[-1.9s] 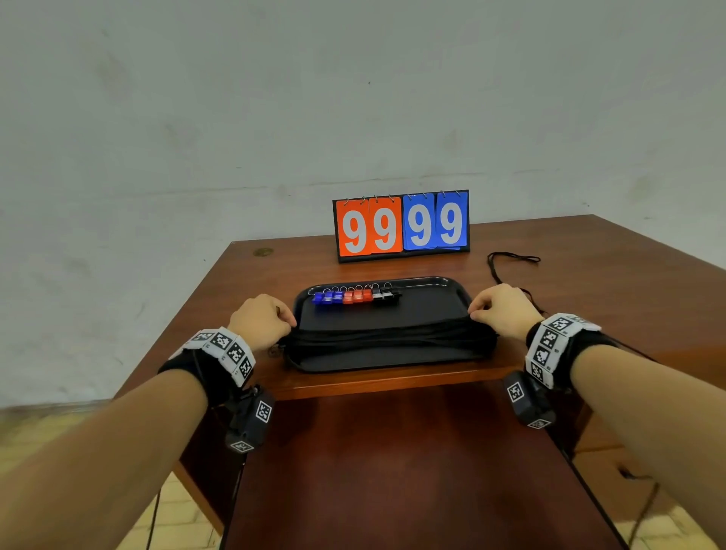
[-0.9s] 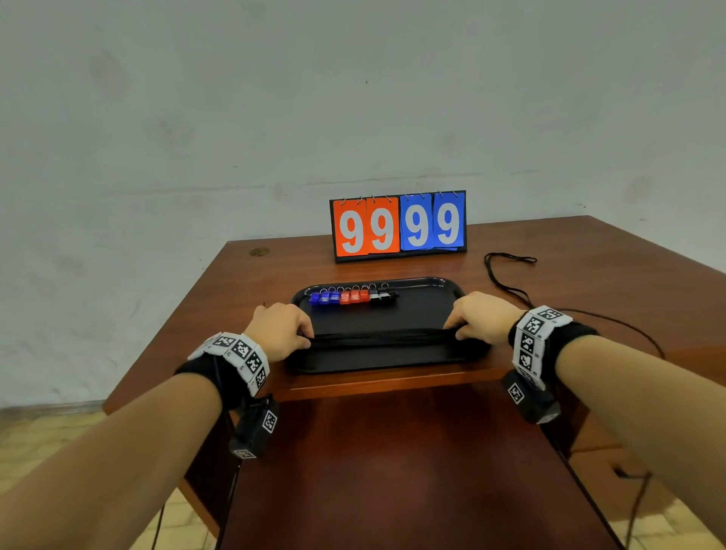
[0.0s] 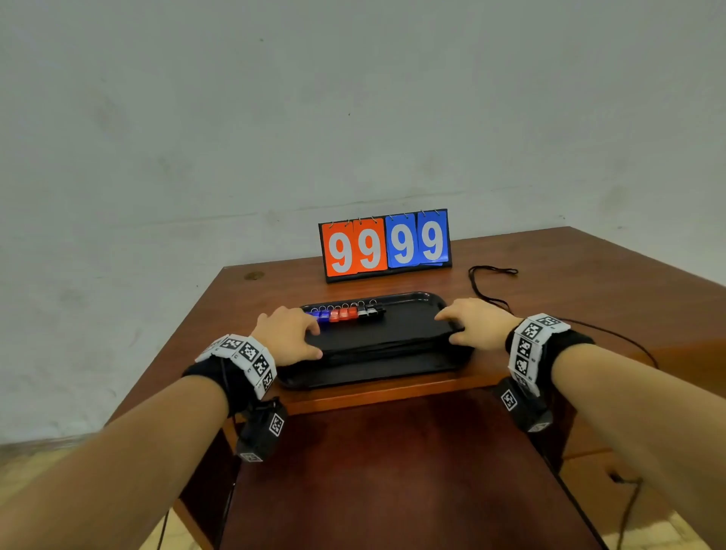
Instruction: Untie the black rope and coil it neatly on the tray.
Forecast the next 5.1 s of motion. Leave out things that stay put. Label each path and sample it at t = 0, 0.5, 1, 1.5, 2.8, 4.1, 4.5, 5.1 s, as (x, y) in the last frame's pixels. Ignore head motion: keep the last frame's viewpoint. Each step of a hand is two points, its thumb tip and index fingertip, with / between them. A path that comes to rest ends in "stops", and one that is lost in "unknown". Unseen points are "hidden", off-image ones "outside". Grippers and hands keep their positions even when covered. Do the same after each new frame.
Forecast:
single black rope: (476, 280) (476, 280) (476, 280) (481, 274) (483, 289) (410, 294) (387, 319) (376, 345)
left hand: (323, 350)/(319, 333) (432, 314)/(428, 307) (508, 314)/(511, 307) (528, 323)/(513, 326) (468, 276)/(479, 275) (300, 295)/(315, 296) (273, 323)/(290, 327) (273, 351)/(288, 356)
right hand: (449, 337)/(434, 314) (532, 308)/(522, 290) (573, 316)/(561, 298) (572, 319)/(560, 302) (517, 283)/(504, 284) (526, 283)/(509, 287) (480, 302)/(476, 305) (468, 323)/(463, 327)

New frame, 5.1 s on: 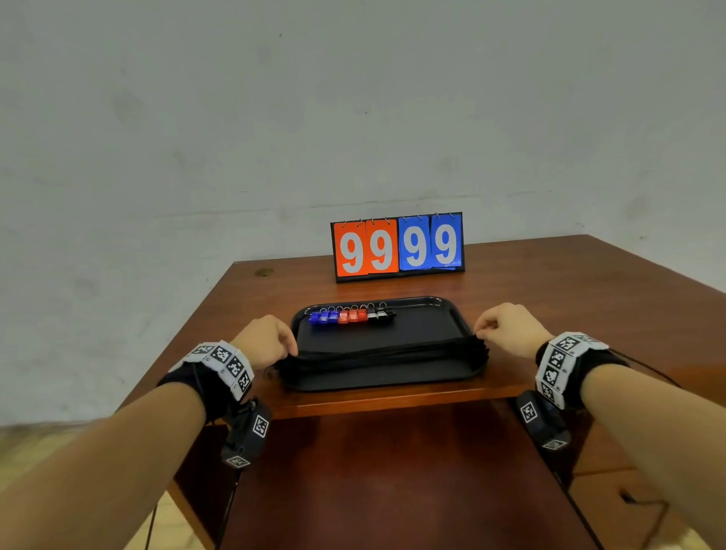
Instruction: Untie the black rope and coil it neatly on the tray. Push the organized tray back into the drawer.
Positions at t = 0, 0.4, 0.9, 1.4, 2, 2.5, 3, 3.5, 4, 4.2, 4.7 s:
black tray: (382, 344) (382, 344) (382, 344) (382, 344) (382, 344) (382, 344) (380, 345) (378, 348) (380, 368) (383, 391) (387, 481)
bundle of black ropes: (382, 357) (382, 357) (380, 358) (380, 358) (381, 350) (380, 351) (380, 354) (379, 357) (381, 374) (383, 395) (388, 479)
left hand: (280, 351)/(295, 358) (301, 348)/(304, 346) (318, 366)/(312, 362) (309, 368)/(307, 368) (312, 361)/(315, 341) (310, 330)/(308, 333) (286, 328)/(286, 337) (285, 339)/(284, 338) (273, 357)/(276, 356) (264, 374)/(267, 371) (237, 463)/(240, 457)
right hand: (480, 333)/(474, 336) (469, 325)/(461, 323) (448, 353)/(437, 348) (454, 358)/(450, 354) (450, 348)/(438, 333) (439, 322)/(439, 322) (457, 316)/(460, 316) (464, 320)/(461, 324) (485, 340)/(478, 338) (502, 365)/(494, 361) (539, 446)/(522, 431)

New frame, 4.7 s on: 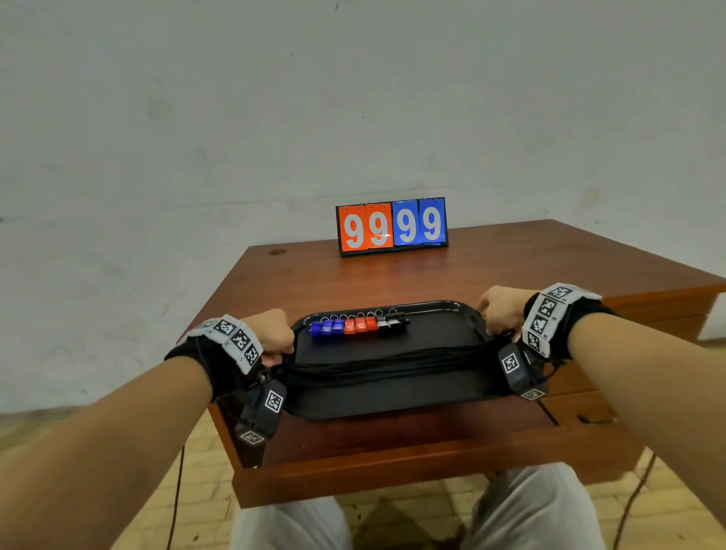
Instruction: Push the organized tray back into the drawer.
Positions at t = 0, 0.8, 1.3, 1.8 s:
black tray: (392, 358) (399, 394) (395, 396) (395, 401)
bundle of black ropes: (392, 365) (399, 399) (395, 402) (395, 408)
left hand: (285, 352)/(284, 355) (297, 379)/(300, 374) (302, 383)/(302, 368) (305, 388)/(302, 372)
right hand: (496, 331)/(486, 328) (496, 364)/(488, 351) (482, 367)/(474, 346) (481, 374)/(473, 351)

